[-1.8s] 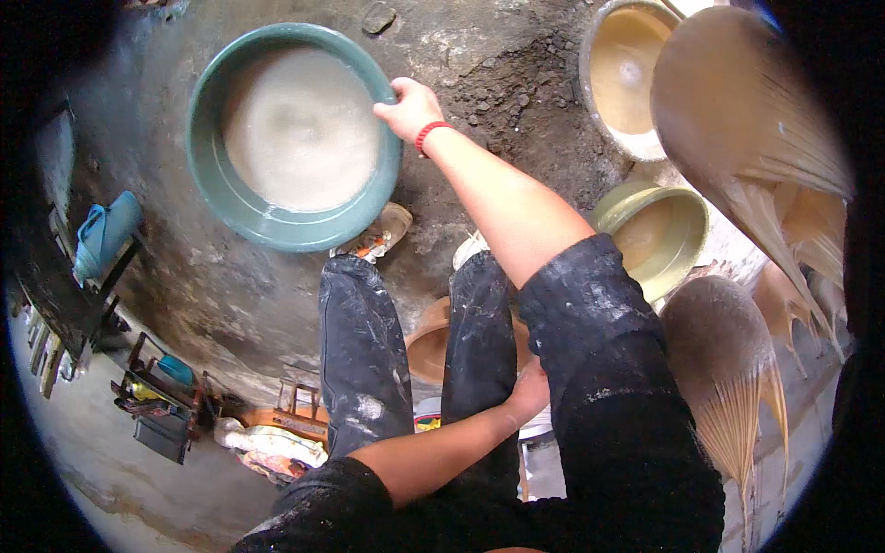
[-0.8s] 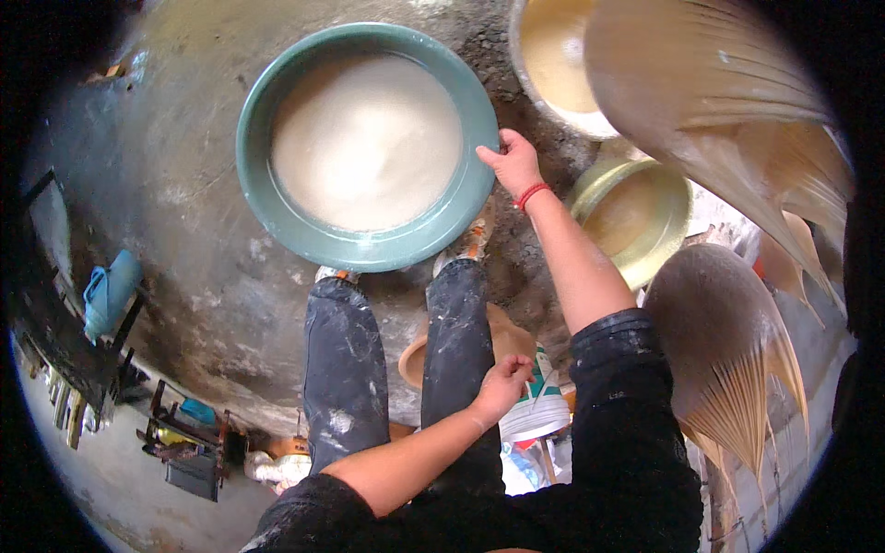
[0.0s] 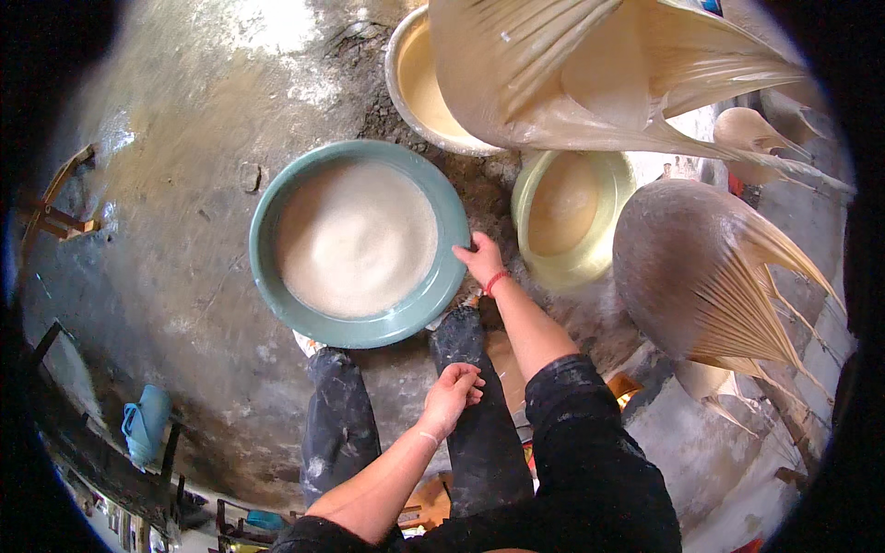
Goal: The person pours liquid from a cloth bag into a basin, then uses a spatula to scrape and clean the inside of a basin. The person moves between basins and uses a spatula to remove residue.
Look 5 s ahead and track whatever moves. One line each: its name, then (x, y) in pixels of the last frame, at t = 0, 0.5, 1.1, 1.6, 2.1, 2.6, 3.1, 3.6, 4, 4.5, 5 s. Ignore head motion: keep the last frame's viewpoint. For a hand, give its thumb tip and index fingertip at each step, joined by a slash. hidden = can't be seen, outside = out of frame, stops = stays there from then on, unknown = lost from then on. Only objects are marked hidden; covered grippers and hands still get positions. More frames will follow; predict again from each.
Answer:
left hand: (474, 373)/(477, 371) (473, 364)/(476, 360) (497, 354)/(499, 350) (504, 353)/(506, 349) (504, 354)/(507, 349) (501, 354)/(505, 351) (490, 360)/(495, 356) (488, 360)/(493, 357) (460, 341)/(464, 335) (328, 153)/(323, 140) (386, 86)/(383, 91)
right hand: (454, 248)/(460, 244) (491, 258)/(505, 247) (605, 17)/(604, 11) (605, 29)/(602, 25) (595, 24)/(598, 16) (695, 166)/(690, 159) (624, 173)/(621, 172) (593, 150)/(591, 129) (525, 205)/(542, 198) (429, 278)/(443, 273) (440, 276)/(448, 270)

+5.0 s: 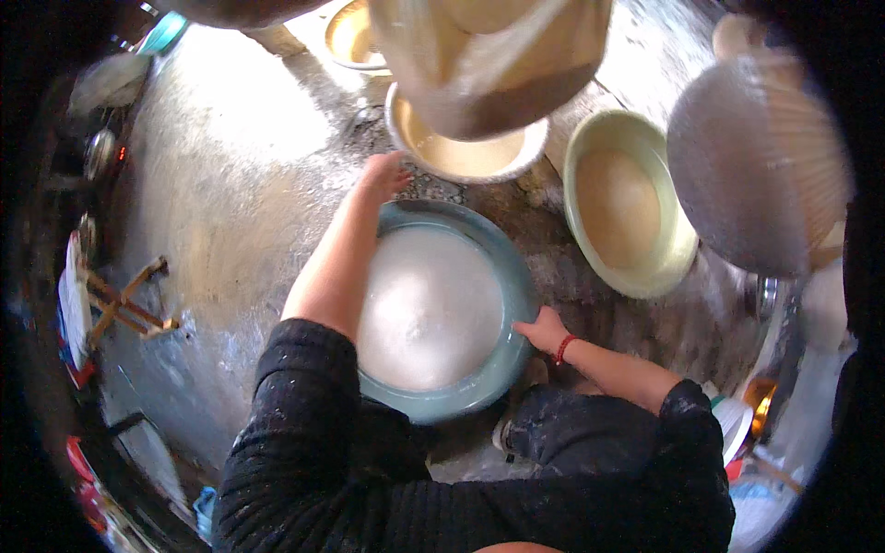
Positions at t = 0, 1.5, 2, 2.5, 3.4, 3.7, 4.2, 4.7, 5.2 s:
large teal plastic basin: (426, 311) (445, 323) (444, 325) (446, 321) (447, 286) (449, 252) (448, 211) (451, 160) (448, 139)
cream basin with lettered rim: (466, 141) (363, 175) (296, 227) (268, 261) stops
left hand: (401, 153)/(403, 160) (304, 202)/(307, 203) (247, 276)/(253, 274) (235, 323)/(251, 322) (357, 338)/(362, 330) (352, 293)/(356, 291) (347, 236)/(352, 239) (351, 177)/(356, 181) (350, 150)/(352, 157)
right hand: (518, 325)/(527, 319) (543, 337)/(547, 330) (533, 356)/(533, 346) (528, 372)/(526, 365) (529, 333)/(525, 318) (526, 307)/(522, 289) (524, 259)/(518, 249) (526, 190)/(532, 187) (538, 141)/(540, 151)

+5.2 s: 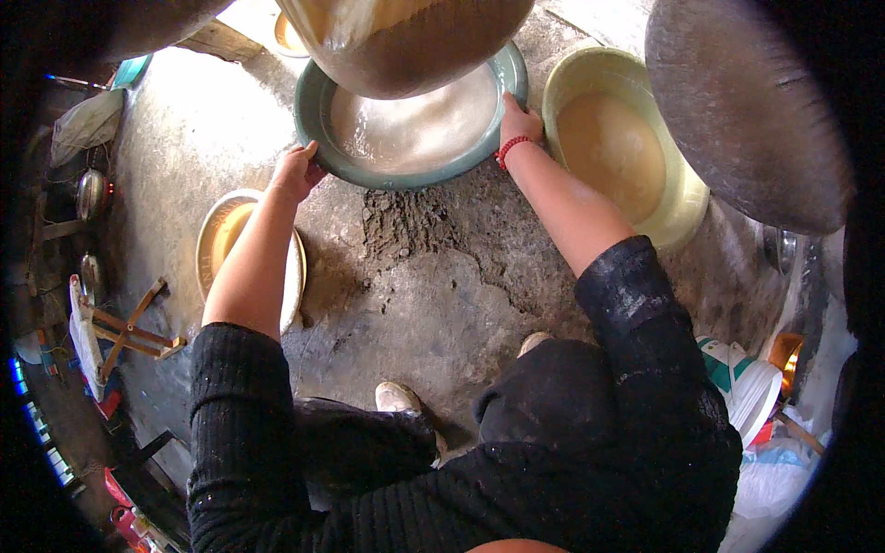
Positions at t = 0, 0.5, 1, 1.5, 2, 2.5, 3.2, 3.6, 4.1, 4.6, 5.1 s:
cream basin with lettered rim: (249, 260) (249, 260) (249, 260) (256, 265) (258, 263) (256, 264) (259, 267) (265, 281) (304, 275) (322, 281) (291, 274)
left hand: (314, 139)/(317, 146) (343, 179)/(356, 189) (278, 338)/(302, 334) (292, 310)/(303, 301) (295, 308)/(299, 300) (291, 310)/(293, 301) (292, 317)/(294, 308) (298, 336)/(299, 330) (318, 347)/(320, 329) (332, 357)/(331, 338) (297, 354)/(302, 343)
right hand: (509, 93)/(516, 104) (458, 148)/(465, 146) (480, 136)/(483, 133) (502, 154)/(512, 167) (498, 254)/(484, 255) (478, 256)/(466, 246) (478, 248)/(473, 251) (465, 244)/(460, 249) (452, 253)/(451, 256) (444, 262)/(443, 267) (382, 295)/(415, 279)

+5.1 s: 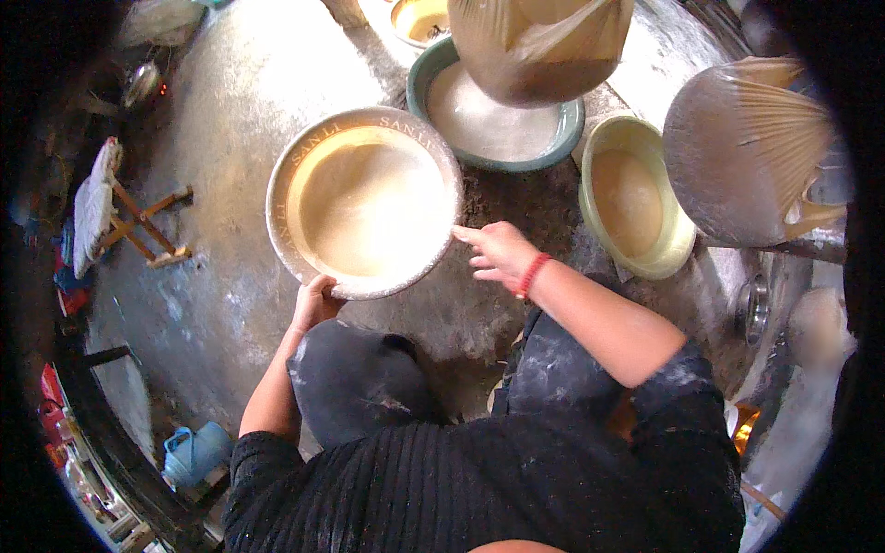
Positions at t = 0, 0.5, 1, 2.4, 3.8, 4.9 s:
cream basin with lettered rim: (364, 202) (363, 140) (406, 100) (443, 76) (431, 79) (430, 85)
left hand: (332, 279)/(339, 272) (301, 214)/(310, 210) (320, 159)/(322, 165) (395, 54)/(384, 76) (421, 27)/(405, 45) (425, 32)/(401, 46)
right hand: (455, 230)/(471, 235) (406, 183)/(401, 179) (429, 152)/(426, 155) (437, 133)/(430, 133) (431, 133)/(406, 141) (424, 142)/(398, 145)

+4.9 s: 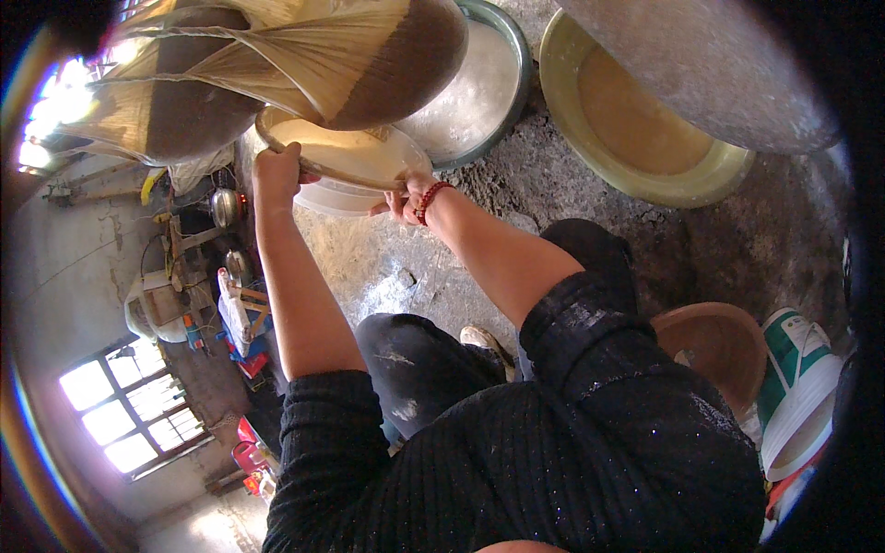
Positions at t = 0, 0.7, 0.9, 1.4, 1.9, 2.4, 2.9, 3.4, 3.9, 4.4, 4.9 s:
cream basin with lettered rim: (344, 155) (346, 153) (346, 155) (348, 152) (349, 175) (376, 176) (395, 203) (429, 202) (426, 210) stops
left hand: (295, 142)/(300, 154) (298, 143)/(302, 155) (299, 144)/(301, 157) (300, 142)/(304, 152) (304, 232)/(310, 230) (297, 264)/(297, 253) (278, 285)/(278, 276) (282, 279)/(282, 269) (290, 268)/(292, 258) (284, 278)/(286, 268) (286, 270)/(288, 260)
right hand: (392, 179)/(378, 191) (393, 178)/(379, 196) (395, 177)/(381, 191) (395, 178)/(382, 192) (399, 197)/(402, 198) (419, 201)/(425, 198) (438, 214)/(443, 207) (477, 213)/(485, 205) (451, 218)/(479, 192) (416, 205)/(403, 175) (430, 247)/(429, 233)

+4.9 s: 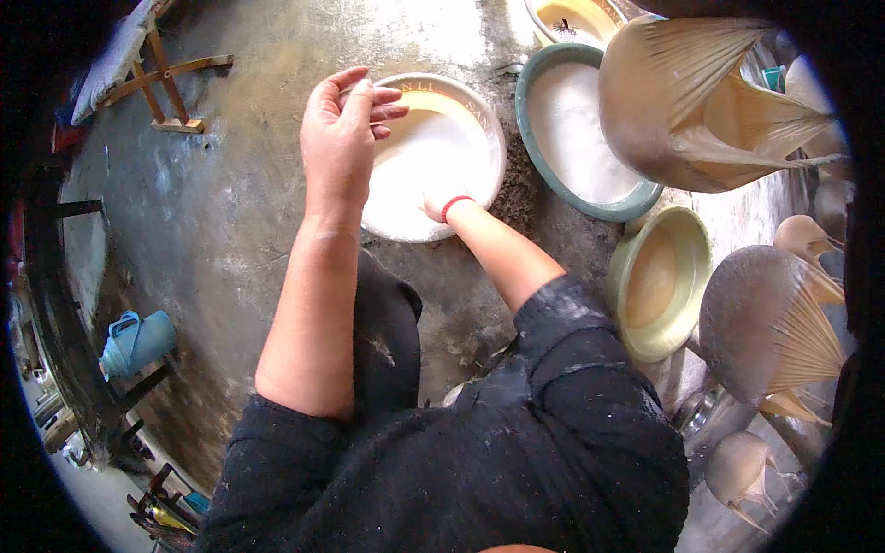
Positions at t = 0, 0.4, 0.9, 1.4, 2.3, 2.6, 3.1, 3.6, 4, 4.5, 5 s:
left hand: (360, 82)/(367, 70) (343, 138)/(352, 141) (297, 465)/(305, 455) (165, 458)/(171, 453) (52, 140)/(50, 142) unknown
right hand: (419, 199)/(426, 186) (452, 219)/(458, 228) (566, 474)/(592, 490) (717, 241)/(787, 325) unknown

